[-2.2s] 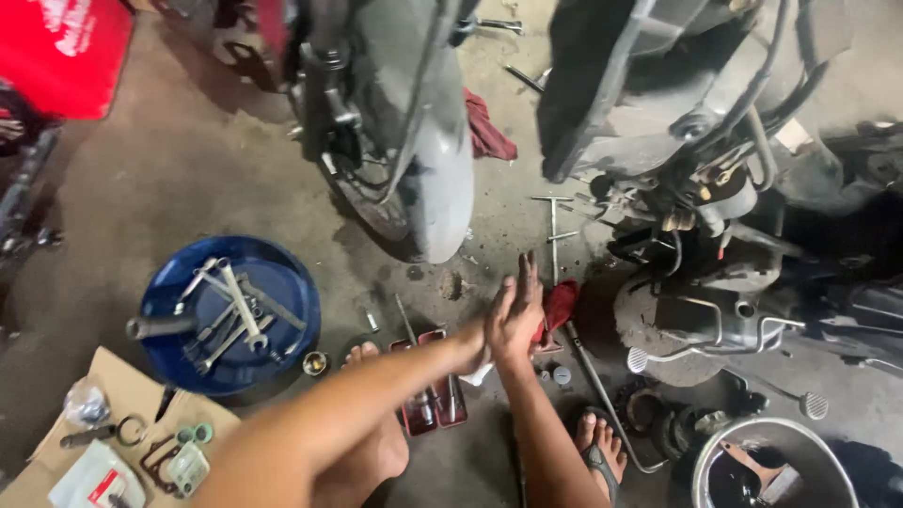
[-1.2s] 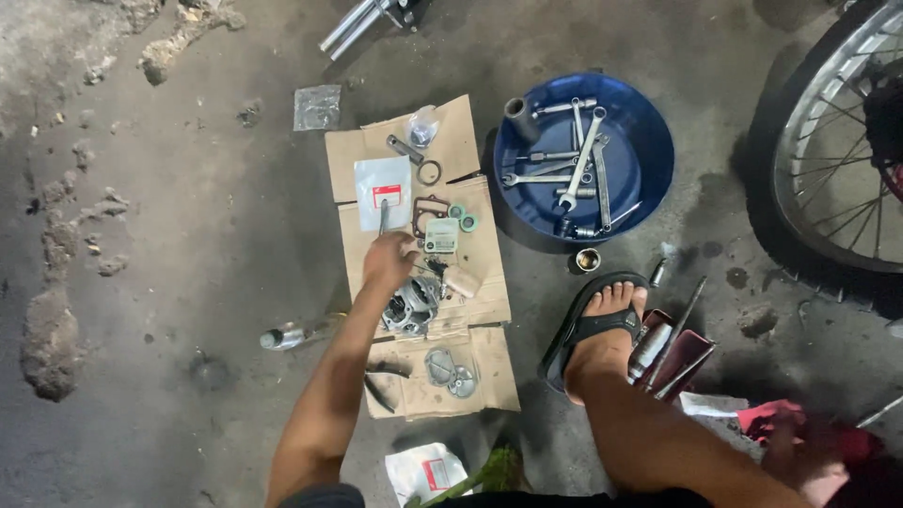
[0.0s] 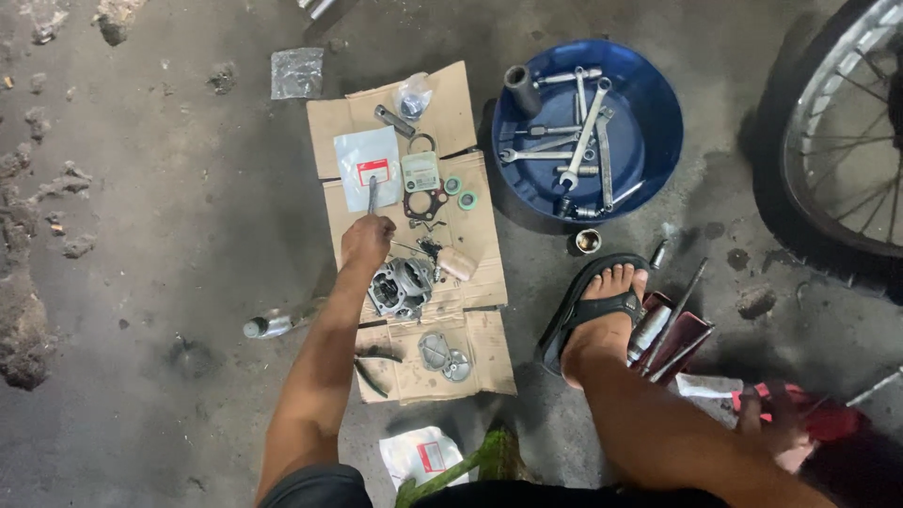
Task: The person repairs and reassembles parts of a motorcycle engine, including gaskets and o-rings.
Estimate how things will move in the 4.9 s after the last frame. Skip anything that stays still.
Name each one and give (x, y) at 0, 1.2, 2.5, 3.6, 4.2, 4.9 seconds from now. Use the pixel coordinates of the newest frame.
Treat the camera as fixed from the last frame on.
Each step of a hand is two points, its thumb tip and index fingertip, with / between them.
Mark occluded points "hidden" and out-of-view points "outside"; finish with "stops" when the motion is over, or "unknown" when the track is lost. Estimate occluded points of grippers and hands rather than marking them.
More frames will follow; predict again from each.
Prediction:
left hand: (388, 233)/(393, 229) outside outside outside outside outside
right hand: (584, 343)/(602, 272) outside outside outside outside outside

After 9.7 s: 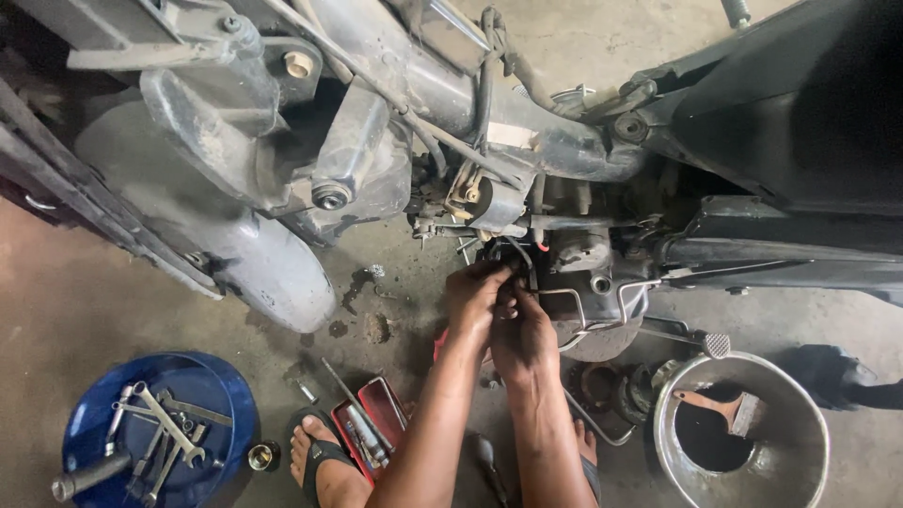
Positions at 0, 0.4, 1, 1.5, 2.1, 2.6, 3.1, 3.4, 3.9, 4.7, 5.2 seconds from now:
left hand: (509, 267)/(509, 268) (511, 266)/(509, 268) (509, 265)/(508, 270) (508, 266)/(508, 272) (512, 265)/(511, 271) (509, 259)/(512, 270) (525, 259)/(524, 273) (520, 262)/(522, 279) (508, 275)/(511, 290) (515, 259)/(517, 273) (515, 255)/(519, 275)
right hand: (522, 287)/(518, 278) (523, 287)/(519, 276) (522, 288)/(518, 278) (521, 288)/(515, 280) (524, 288)/(520, 278) (533, 276)/(527, 273) (548, 266)/(547, 273) (549, 263)/(547, 268) (545, 266)/(541, 274) (543, 263)/(534, 266) (537, 265)/(530, 264)

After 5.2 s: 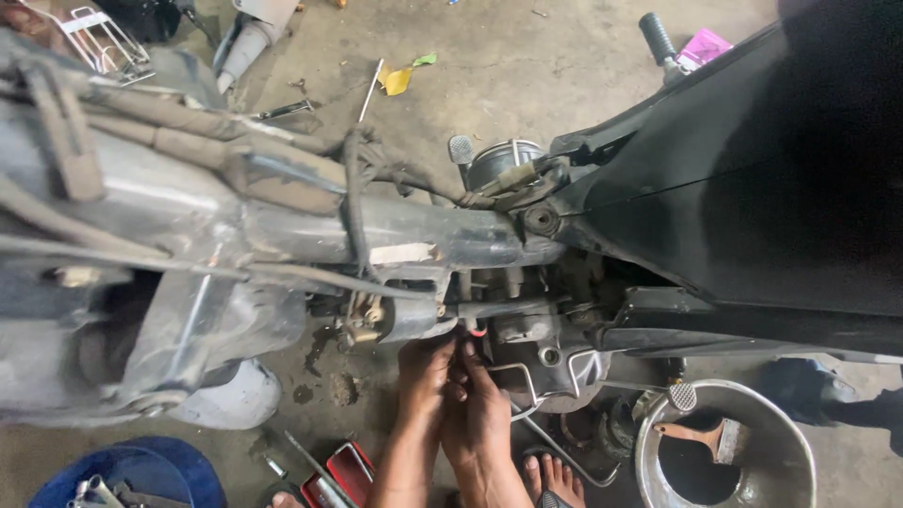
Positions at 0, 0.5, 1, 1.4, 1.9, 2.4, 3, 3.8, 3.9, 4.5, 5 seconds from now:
left hand: (455, 329)/(462, 350) (455, 335)/(461, 343) (441, 362)/(449, 371) (417, 472)/(387, 461) outside outside outside outside outside outside outside
right hand: (473, 347)/(466, 346) (471, 354)/(464, 353) (451, 373)/(439, 368) (406, 400)/(412, 377) (371, 486)/(360, 459) outside outside outside outside outside outside

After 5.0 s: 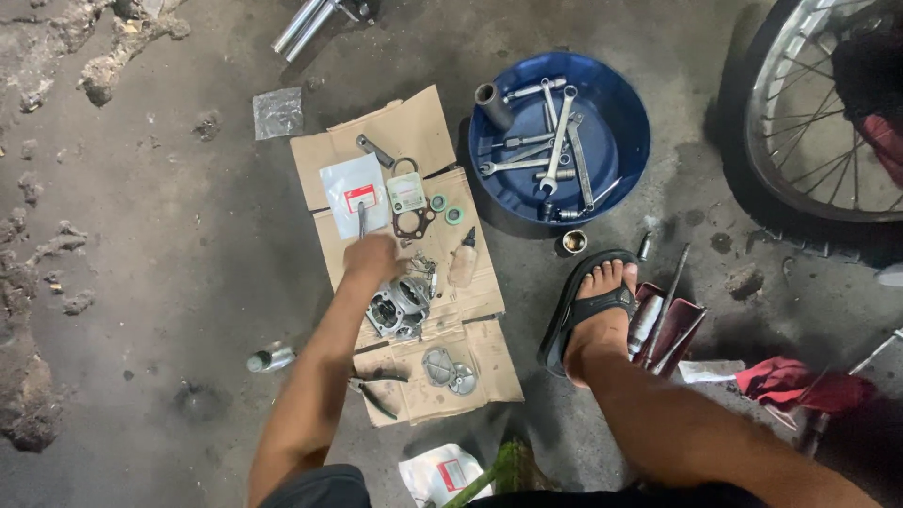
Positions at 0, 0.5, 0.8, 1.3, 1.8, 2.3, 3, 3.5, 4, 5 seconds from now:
crumpled clear plastic bag: hidden hidden hidden hidden hidden (441, 306) (536, 316) (547, 305) hidden hidden
metal cylinder head: (398, 306) (403, 301) (389, 320) (388, 343) stops
small metal dowel pin: hidden hidden hidden hidden hidden hidden hidden (619, 293) (585, 309) (626, 319)
left hand: (408, 264)/(391, 258) (423, 290)/(364, 286) (404, 325)/(362, 300) (378, 305)/(370, 284) (363, 266)/(367, 262) (469, 302)/(470, 289) (587, 314)/(585, 298) (601, 312)/(591, 302) (493, 468)/(506, 453) (505, 405)/(511, 389)
right hand: (584, 342)/(594, 271) (578, 336)/(598, 269) (581, 331)/(599, 270) (580, 346)/(594, 274) (574, 336)/(593, 274) (575, 342)/(591, 275) (687, 313)/(668, 295) (636, 300)/(627, 294) (600, 319)/(591, 302) (641, 337)/(631, 324)

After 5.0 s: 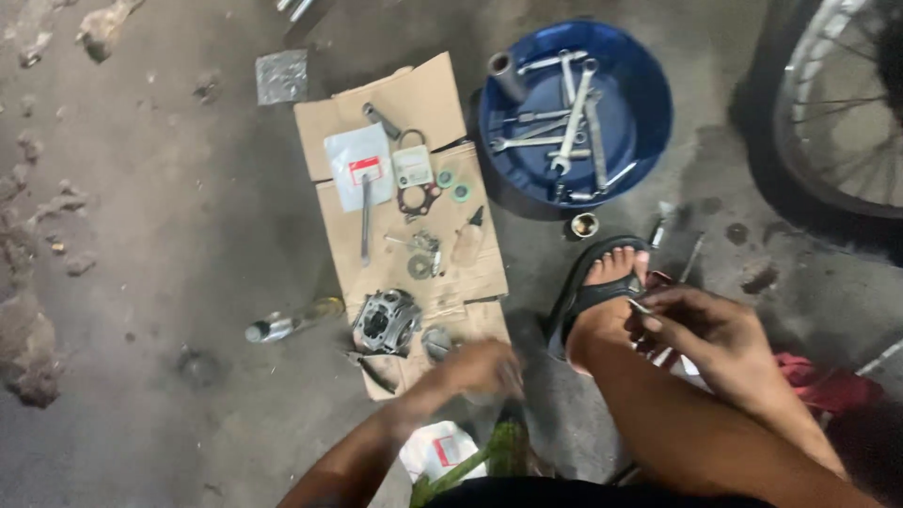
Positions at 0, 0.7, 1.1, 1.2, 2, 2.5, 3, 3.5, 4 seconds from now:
crumpled clear plastic bag: hidden hidden hidden hidden hidden hidden (593, 281) (787, 326) (864, 408)
small metal dowel pin: (638, 306) (663, 315) (666, 318) (665, 318) (712, 298) (737, 296) hidden hidden hidden
left hand: (507, 391)/(513, 376) (403, 273)/(409, 260) (408, 280)/(408, 268) (407, 269)/(407, 253) (386, 256)/(382, 250) (390, 297)/(384, 290) (570, 278)/(571, 253) (752, 315)/(747, 306) (875, 404)/(890, 400)
right hand: (653, 325)/(642, 312) (678, 332)/(670, 314) (683, 337)/(676, 320) (681, 336)/(675, 319) (609, 313)/(633, 283) (595, 322)/(619, 257) (699, 296)/(675, 289) (766, 347)/(749, 341) (870, 412)/(842, 377)

